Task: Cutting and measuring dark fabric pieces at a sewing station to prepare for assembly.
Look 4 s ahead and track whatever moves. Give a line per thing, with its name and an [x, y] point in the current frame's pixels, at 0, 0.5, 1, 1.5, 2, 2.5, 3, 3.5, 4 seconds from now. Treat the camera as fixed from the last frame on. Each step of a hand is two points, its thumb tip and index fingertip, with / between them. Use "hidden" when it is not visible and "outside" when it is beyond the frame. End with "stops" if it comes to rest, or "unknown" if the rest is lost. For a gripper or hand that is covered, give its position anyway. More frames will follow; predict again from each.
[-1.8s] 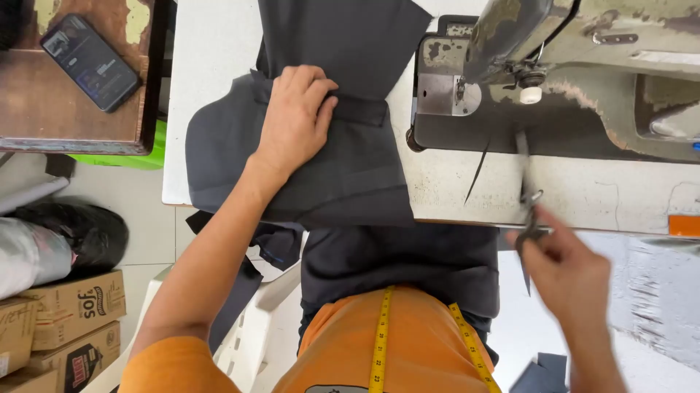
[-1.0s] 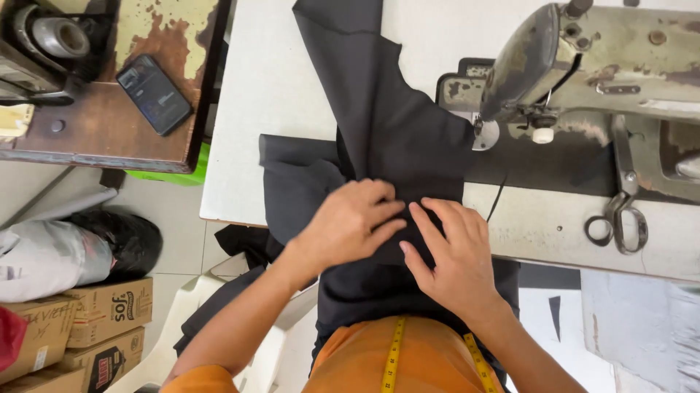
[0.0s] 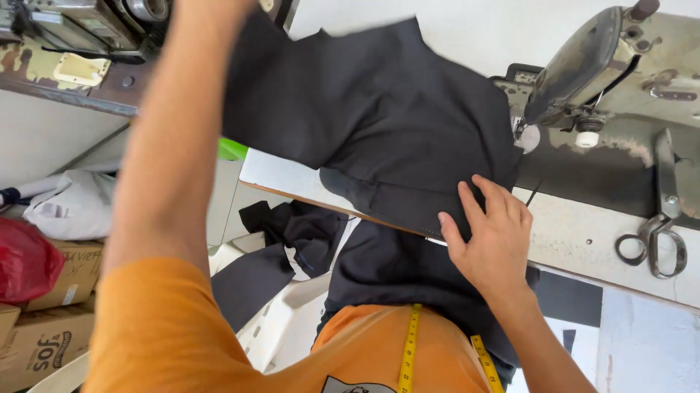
dark fabric garment piece: [388, 126] [374, 114] [370, 111] [371, 107] [362, 126] [357, 135] [361, 135] [357, 134] [362, 131]
right hand: [444, 212]/[463, 186] [424, 189]/[426, 170] [429, 184]/[430, 169] [431, 185]/[430, 165] [424, 204]/[416, 195] [427, 191]/[424, 194] [423, 191]/[420, 192] [403, 191]/[400, 192] [407, 193]/[402, 193]

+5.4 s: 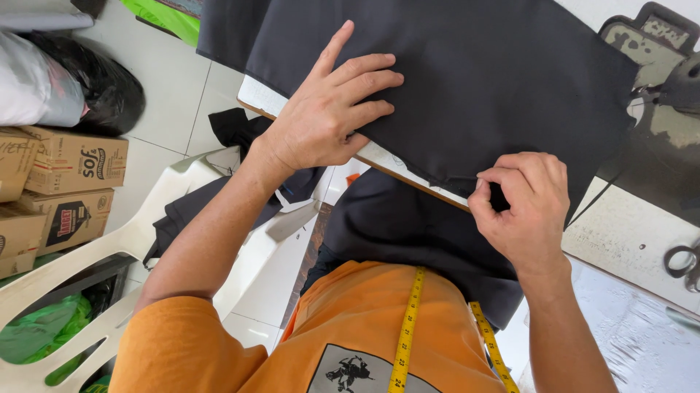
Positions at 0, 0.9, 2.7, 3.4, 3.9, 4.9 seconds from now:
dark fabric garment piece: [454, 82] [455, 78] [491, 66] [496, 77] stops
left hand: [360, 116]/[388, 110] [393, 137]/[406, 136] unknown
right hand: [490, 176]/[484, 181] [482, 175]/[480, 178] [488, 166]/[483, 166] [486, 164]/[480, 167] [480, 169]/[477, 175] [479, 171]/[475, 178]

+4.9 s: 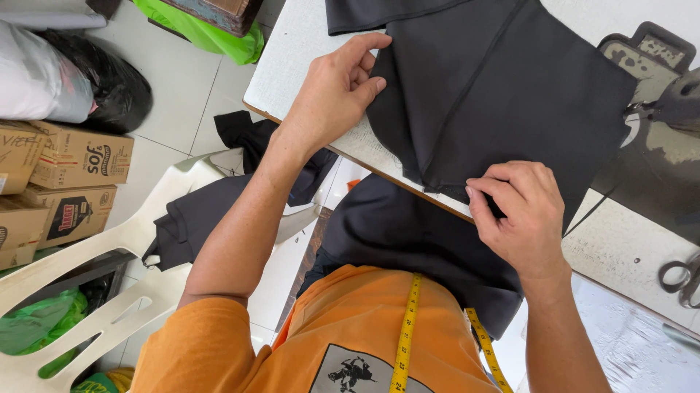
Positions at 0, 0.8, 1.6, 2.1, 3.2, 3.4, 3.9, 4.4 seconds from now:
left hand: [376, 85]/[389, 43] [378, 84]/[390, 45] [381, 77]/[389, 47] [378, 81]/[389, 45] [380, 77]/[390, 40] [382, 79]/[390, 40] [382, 53]/[387, 22] [386, 61]/[393, 11]

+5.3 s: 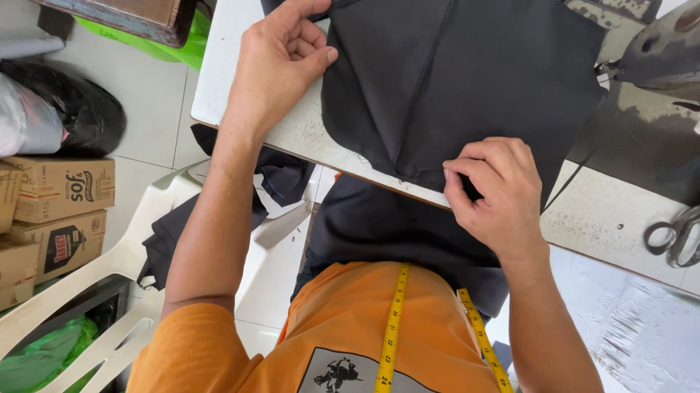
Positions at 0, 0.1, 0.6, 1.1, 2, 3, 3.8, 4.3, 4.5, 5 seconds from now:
dark fabric garment piece: [448, 71] [450, 70] [447, 71] [455, 72] [452, 62] [437, 52] [381, 55] [387, 50] [400, 40] [423, 43]
left hand: [332, 54]/[333, 9] [332, 53]/[332, 7] [330, 49]/[331, 7] [329, 54]/[330, 11] [463, 154]/[495, 107] [503, 169]/[487, 168] [478, 152]/[493, 132] [561, 47]/[564, 49] [578, 47]/[580, 46] [530, 156]/[559, 104]
right hand: [455, 161]/[450, 168] [456, 160]/[450, 166] [457, 159]/[451, 165] [455, 161]/[449, 166] [469, 195]/[489, 161] [492, 210]/[517, 183] [453, 214]/[491, 168] [460, 217]/[496, 178] [471, 219]/[512, 178] [514, 231]/[549, 195]

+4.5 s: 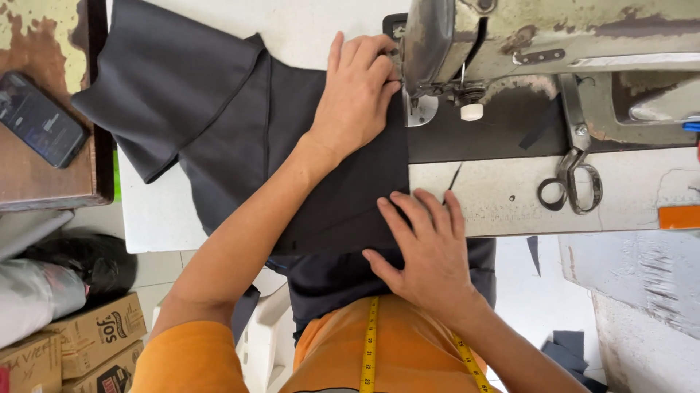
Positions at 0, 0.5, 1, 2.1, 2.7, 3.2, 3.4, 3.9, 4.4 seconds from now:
dark fabric garment piece: [268, 129] [286, 123] [274, 118] stops
yellow measuring tape: [370, 344] [370, 344] [366, 392] [405, 233] [397, 205] [399, 189] [394, 188] [400, 194] [407, 193]
left hand: [389, 82]/[386, 82] [393, 178]/[387, 131] [390, 325]/[375, 327] [377, 131]/[351, 158] [393, 111]/[395, 74] [397, 123]/[391, 87] [396, 123]/[389, 82] [405, 159]/[396, 84] [412, 166]/[397, 82]
right hand: [366, 250]/[382, 203] [401, 248]/[411, 206] [399, 300]/[413, 324] [430, 297]/[419, 297] [398, 271]/[378, 270] [401, 266]/[390, 258] [398, 261]/[381, 262] [404, 261]/[386, 267] [412, 261]/[392, 266]

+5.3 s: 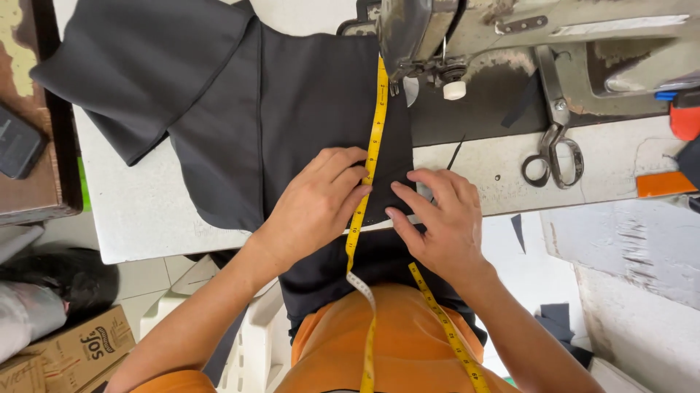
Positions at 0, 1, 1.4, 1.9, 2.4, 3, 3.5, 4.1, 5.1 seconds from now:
dark fabric garment piece: [262, 109] [262, 110] [261, 108] [260, 109] [242, 118] [229, 114] [230, 112] [230, 120] [234, 128]
yellow measuring tape: [364, 196] [377, 203] [377, 203] [377, 203] [366, 192] [368, 193] [367, 188] [372, 189] [386, 199]
left hand: [367, 185]/[367, 174] [381, 183]/[371, 179] [381, 184]/[370, 182] [379, 188]/[367, 186] [377, 150]/[370, 103] [379, 143]/[374, 100] [372, 138]/[380, 105] [379, 147]/[383, 106] [398, 201]/[385, 102]
right hand: [392, 204]/[394, 184] [393, 203]/[396, 184] [392, 203]/[396, 185] [388, 203]/[395, 184] [373, 214]/[380, 188] [369, 213]/[366, 184] [371, 215]/[368, 190] [388, 249]/[383, 242] [391, 252]/[380, 266]

